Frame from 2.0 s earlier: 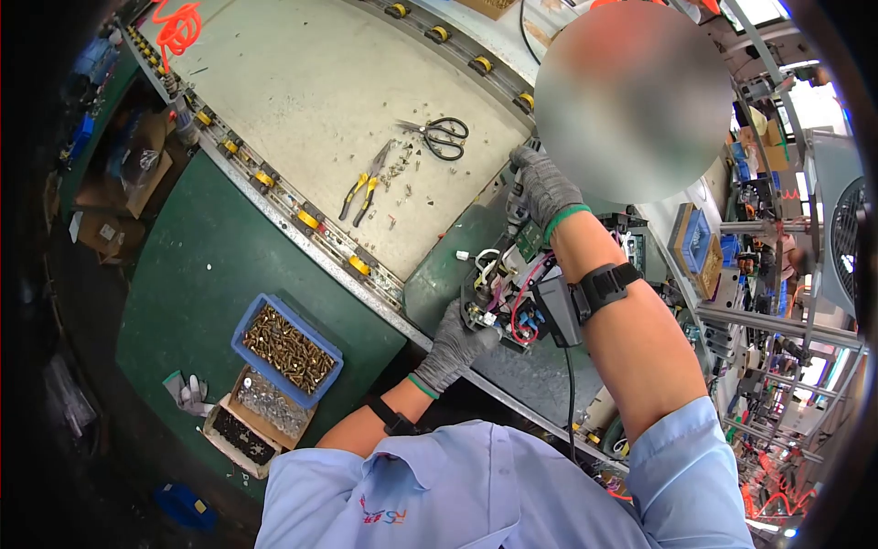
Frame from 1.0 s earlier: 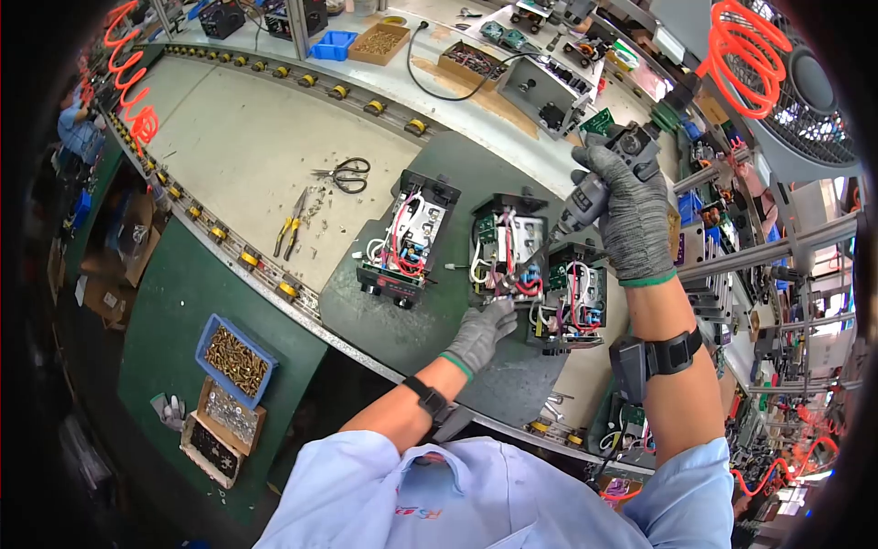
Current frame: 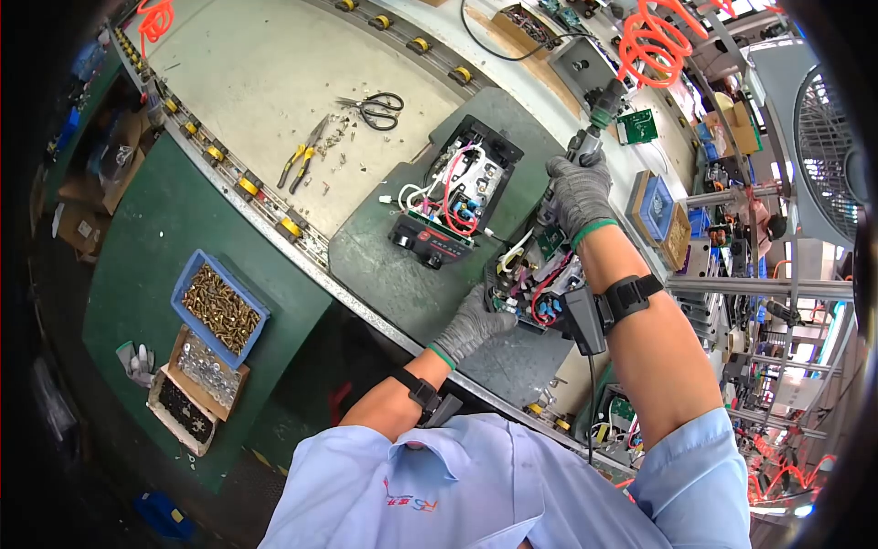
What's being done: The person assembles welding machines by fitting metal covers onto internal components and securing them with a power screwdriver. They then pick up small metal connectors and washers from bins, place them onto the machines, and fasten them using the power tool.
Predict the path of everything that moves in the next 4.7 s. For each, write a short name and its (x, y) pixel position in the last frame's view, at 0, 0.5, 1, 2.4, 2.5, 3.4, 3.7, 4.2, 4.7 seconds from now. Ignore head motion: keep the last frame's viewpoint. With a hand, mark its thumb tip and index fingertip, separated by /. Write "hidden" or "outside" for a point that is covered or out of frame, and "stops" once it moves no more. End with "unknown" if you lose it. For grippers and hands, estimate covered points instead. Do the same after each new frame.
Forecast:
grey pneumatic screwdriver: (575, 169) (573, 172) (608, 127) (629, 254) (632, 258) (627, 247) (670, 201) outside outside
open black welding machine: (540, 274) (538, 277) (547, 257) (532, 213) stops
open black welding machine: (604, 298) (604, 298) (604, 298) (591, 333) (589, 334) (580, 317) (593, 292) (594, 283) (594, 283)
left hand: (513, 321)/(508, 283) (514, 320)/(509, 283) (511, 298)/(508, 281) (565, 368)/(562, 348) (564, 369)/(561, 348) (564, 357)/(560, 341) (569, 322)/(562, 324) (343, 290)/(348, 290) (427, 228)/(413, 235)
right hand: (550, 165)/(570, 150) (551, 165)/(570, 151) (586, 123)/(599, 107) (617, 247)/(628, 235) (619, 251)/(630, 241) (621, 239)/(630, 229) (663, 187)/(674, 174) outside outside

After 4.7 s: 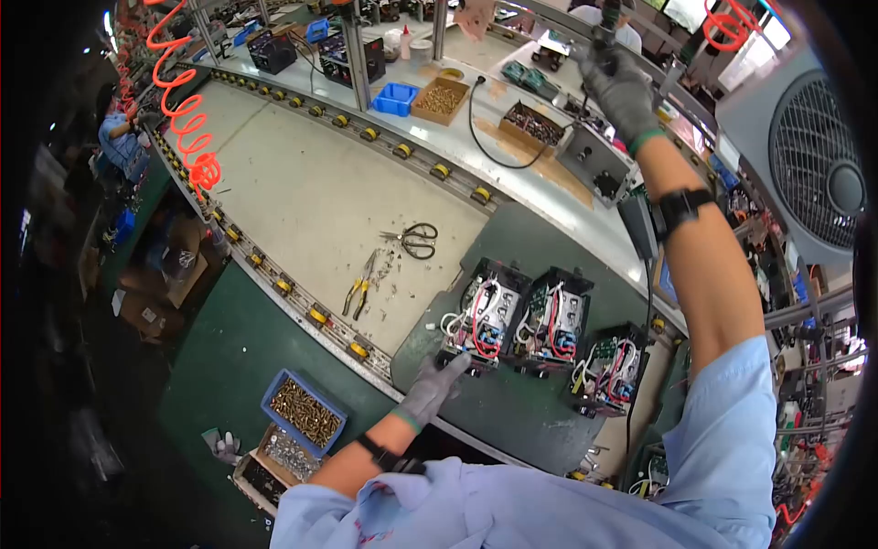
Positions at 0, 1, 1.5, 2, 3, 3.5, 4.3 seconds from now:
grey pneumatic screwdriver: (602, 49) (605, 83) stops
open black welding machine: (481, 317) (458, 330) (456, 329) (461, 338) stops
open black welding machine: (550, 323) (550, 323) (550, 323) (550, 323) (536, 371) stops
left hand: (463, 357)/(455, 359) (420, 352)/(381, 326) (423, 362)/(390, 326) (507, 372)/(483, 349) (499, 381)/(464, 358) (495, 392)/(471, 364) (613, 397)/(597, 400)
right hand: (578, 65)/(603, 61) (463, 358)/(436, 326) (461, 364)/(434, 328) (531, 429)/(528, 398) (539, 409)/(537, 373) (532, 413)/(520, 368) (670, 397)/(688, 377)

